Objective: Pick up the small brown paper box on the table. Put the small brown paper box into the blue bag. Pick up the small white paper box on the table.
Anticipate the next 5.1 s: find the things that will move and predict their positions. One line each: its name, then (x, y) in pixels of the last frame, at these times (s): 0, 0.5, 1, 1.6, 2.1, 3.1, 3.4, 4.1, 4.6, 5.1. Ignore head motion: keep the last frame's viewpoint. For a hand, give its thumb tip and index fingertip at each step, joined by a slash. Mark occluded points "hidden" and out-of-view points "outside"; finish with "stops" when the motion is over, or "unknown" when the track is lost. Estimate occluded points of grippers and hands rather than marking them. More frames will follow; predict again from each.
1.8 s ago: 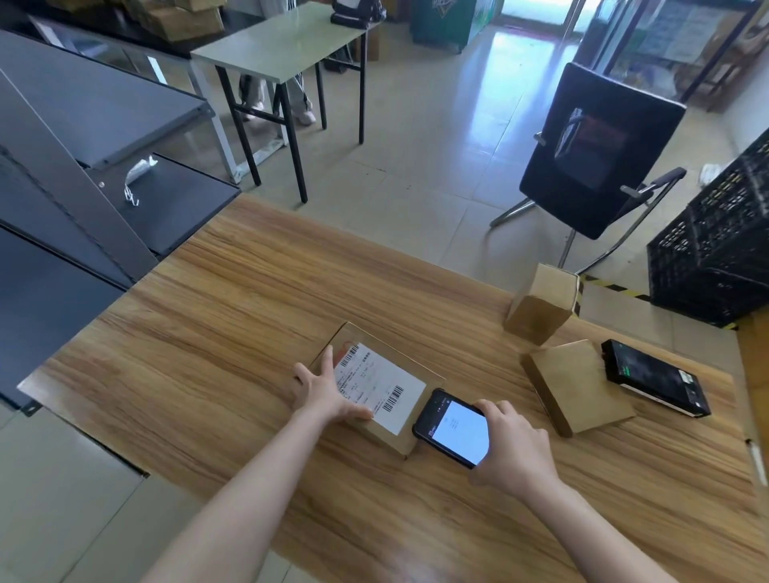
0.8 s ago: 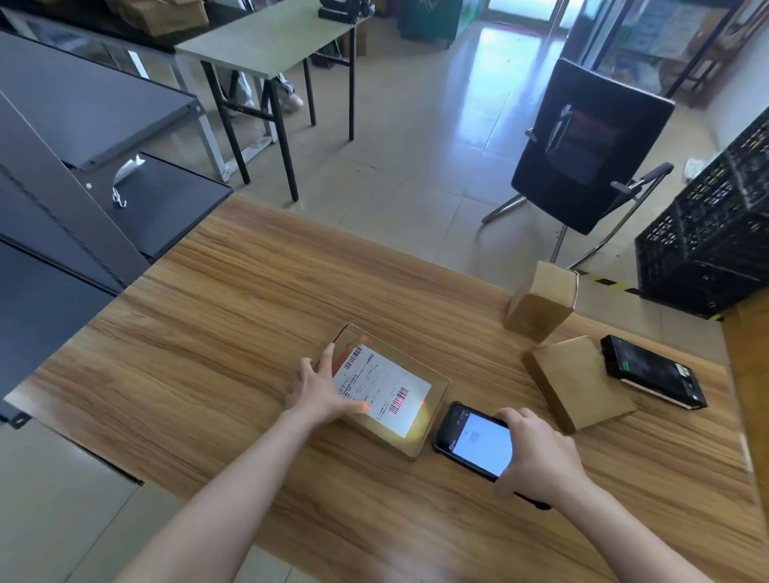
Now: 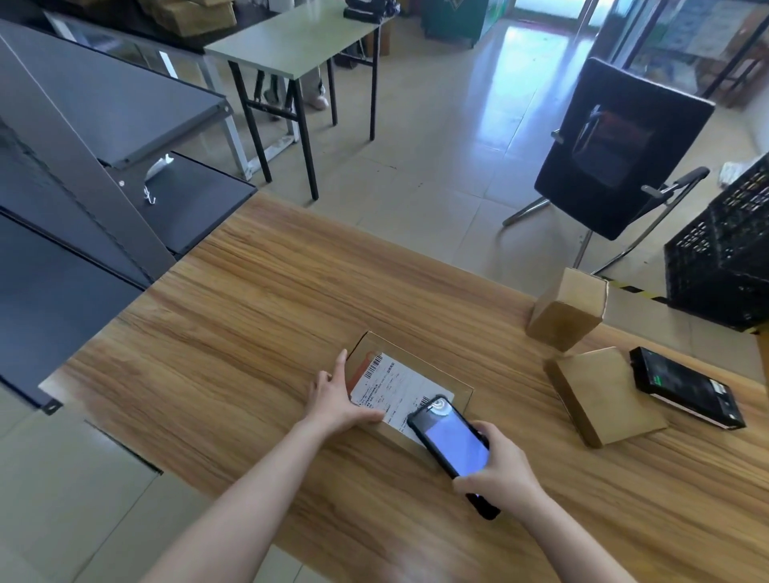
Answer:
flat brown cardboard box with large label and red stripe: (402, 394) (415, 404) (592, 492) outside hidden outside hidden hidden hidden hidden
black handheld scanner phone: (455, 447) (460, 451) outside outside hidden hidden hidden hidden outside outside
left hand: (386, 414)/(341, 348) (371, 414)/(349, 371) (526, 477)/(524, 413) outside unknown
right hand: (452, 483)/(468, 423) (453, 488)/(478, 429) outside/(673, 570) outside unknown

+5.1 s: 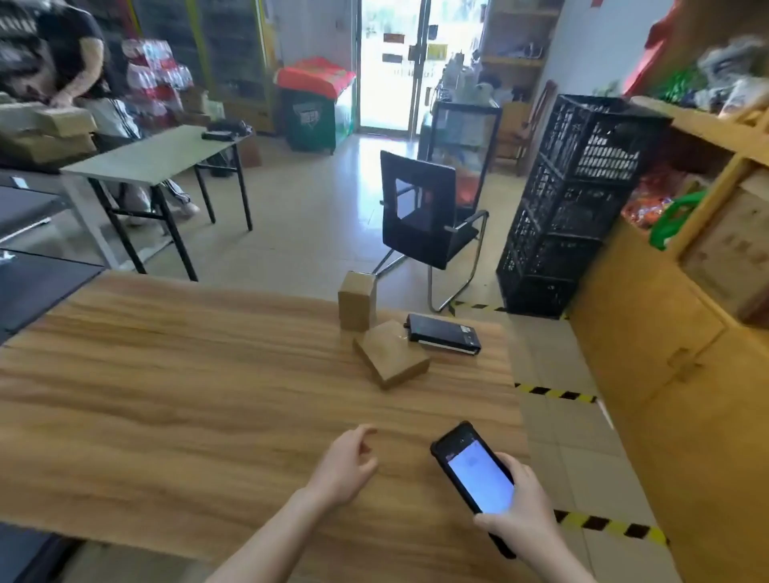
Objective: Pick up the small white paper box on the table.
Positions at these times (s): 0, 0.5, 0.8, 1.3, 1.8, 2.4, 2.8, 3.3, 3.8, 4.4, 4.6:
small paper box with white label face: (357, 301) (357, 301) (363, 298) (321, 312) (233, 367) (231, 365) (231, 363) (293, 379) (428, 461) outside outside
black handheld scanner phone: (478, 477) (396, 348) (391, 342) (362, 347) (304, 353) (303, 348) (305, 349) (353, 381) (520, 520) outside hidden
left hand: (377, 458)/(377, 427) (335, 310)/(333, 282) (357, 303)/(365, 264) (312, 315)/(306, 277) (206, 380)/(212, 334) (192, 378)/(210, 329) (193, 379)/(210, 330) (272, 402)/(274, 354) (401, 487)/(430, 434) outside outside
right hand: (469, 517)/(491, 454) (387, 368)/(412, 334) (382, 362)/(405, 330) (354, 368)/(374, 335) (312, 372)/(310, 325) (316, 366)/(305, 321) (314, 370)/(310, 320) (350, 408)/(368, 363) (504, 563)/(539, 503) unknown

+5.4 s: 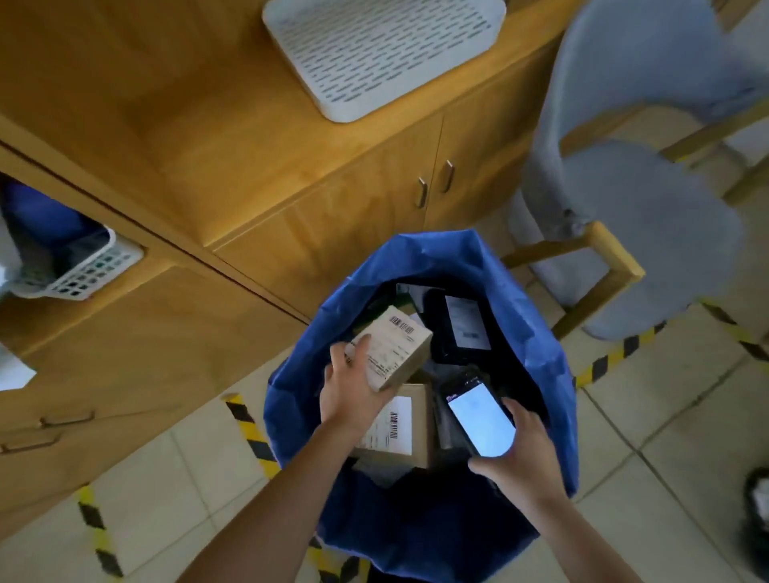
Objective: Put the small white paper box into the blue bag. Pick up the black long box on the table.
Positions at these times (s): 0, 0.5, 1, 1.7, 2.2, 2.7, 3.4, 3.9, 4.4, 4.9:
small paper box with white label face: (392, 346) (368, 338) stops
black handheld scanner phone: (479, 418) (460, 405) (449, 471) outside hidden hidden hidden hidden hidden hidden
left hand: (400, 382)/(364, 333) (386, 398)/(375, 345) (318, 454)/(310, 410) outside unknown
right hand: (468, 463)/(500, 400) (450, 445)/(475, 387) (450, 541)/(467, 442) outside unknown

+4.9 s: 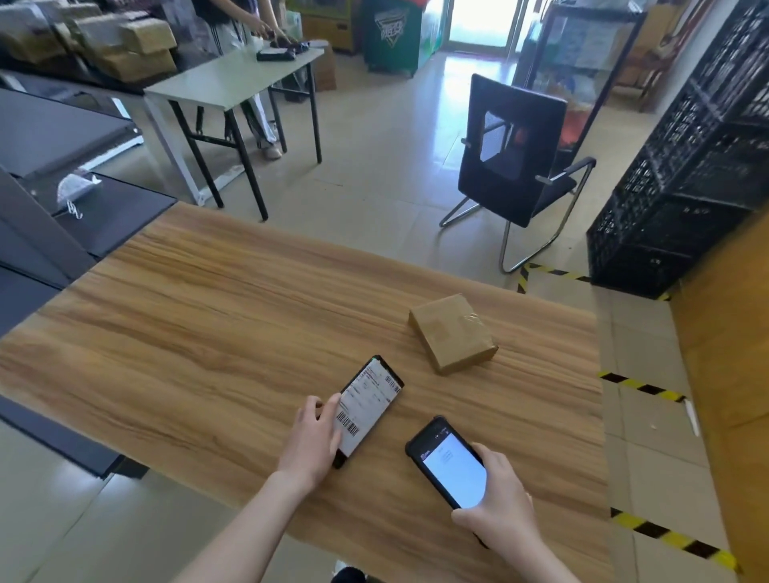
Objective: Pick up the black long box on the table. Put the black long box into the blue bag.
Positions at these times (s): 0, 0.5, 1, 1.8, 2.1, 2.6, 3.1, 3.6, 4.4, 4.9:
long black box: (364, 406) (367, 396) (336, 390) (370, 415) (500, 535) outside hidden outside outside outside
black handheld scanner phone: (452, 469) (413, 439) (377, 392) (422, 444) outside hidden hidden hidden hidden hidden
left hand: (338, 427)/(335, 392) (343, 435)/(318, 384) (291, 411)/(308, 357) (328, 443)/(344, 384) (449, 561)/(479, 484) outside unknown
right hand: (450, 513)/(470, 439) (410, 479)/(431, 411) (399, 408)/(384, 352) (413, 488)/(443, 414) outside unknown

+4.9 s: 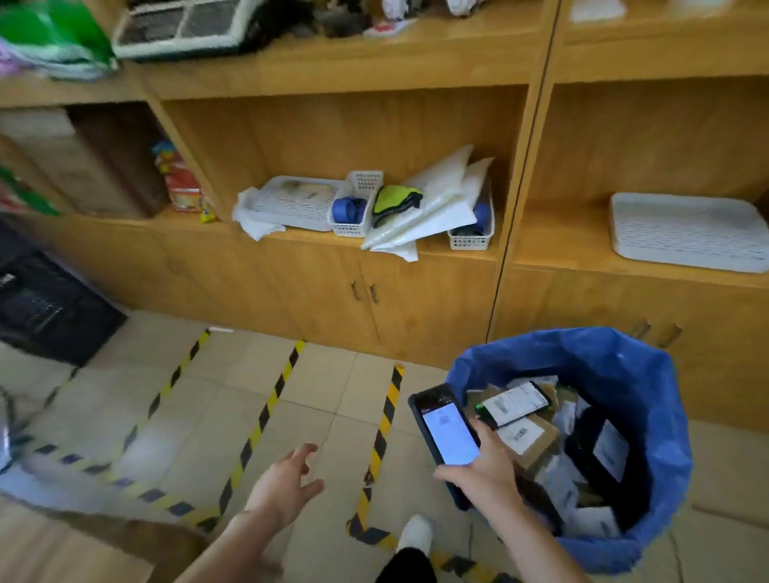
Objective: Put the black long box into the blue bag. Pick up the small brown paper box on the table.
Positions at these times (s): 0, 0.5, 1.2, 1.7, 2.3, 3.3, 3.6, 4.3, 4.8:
black handheld scanner phone: (448, 433) (230, 484) outside outside outside outside outside outside outside
left hand: (326, 478)/(318, 443) outside outside outside outside outside outside outside outside
right hand: (436, 471)/(457, 426) (227, 534)/(243, 461) outside outside outside outside outside outside outside

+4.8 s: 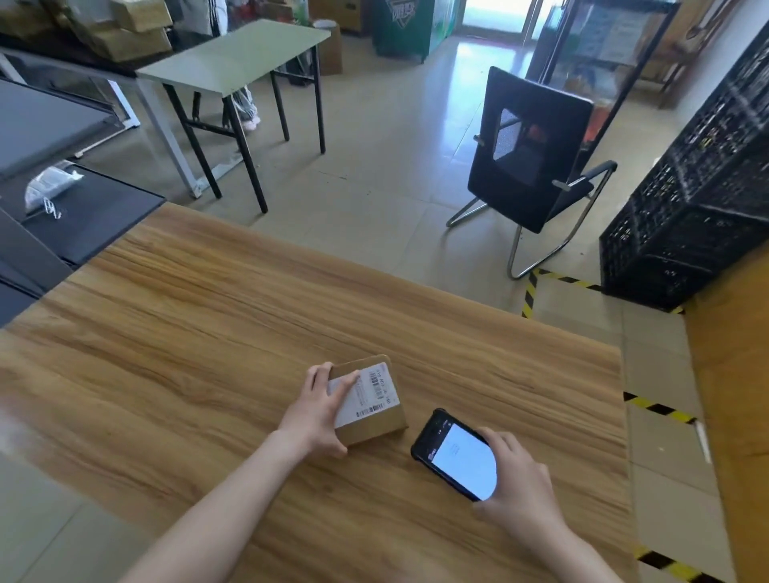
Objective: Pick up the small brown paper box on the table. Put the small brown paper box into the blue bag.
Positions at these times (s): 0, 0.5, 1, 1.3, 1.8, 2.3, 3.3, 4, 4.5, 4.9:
small square brown paper box: (364, 400) (379, 405) (390, 409) (439, 426) outside hidden hidden hidden hidden hidden
black handheld scanner phone: (460, 457) (477, 434) (475, 458) (533, 507) outside hidden hidden hidden hidden outside
left hand: (345, 451)/(354, 368) (343, 442)/(379, 368) (354, 443)/(393, 371) (408, 470)/(436, 387) outside outside unknown
right hand: (469, 499)/(476, 420) (507, 459)/(489, 393) (499, 495)/(492, 422) (514, 557)/(563, 481) outside unknown

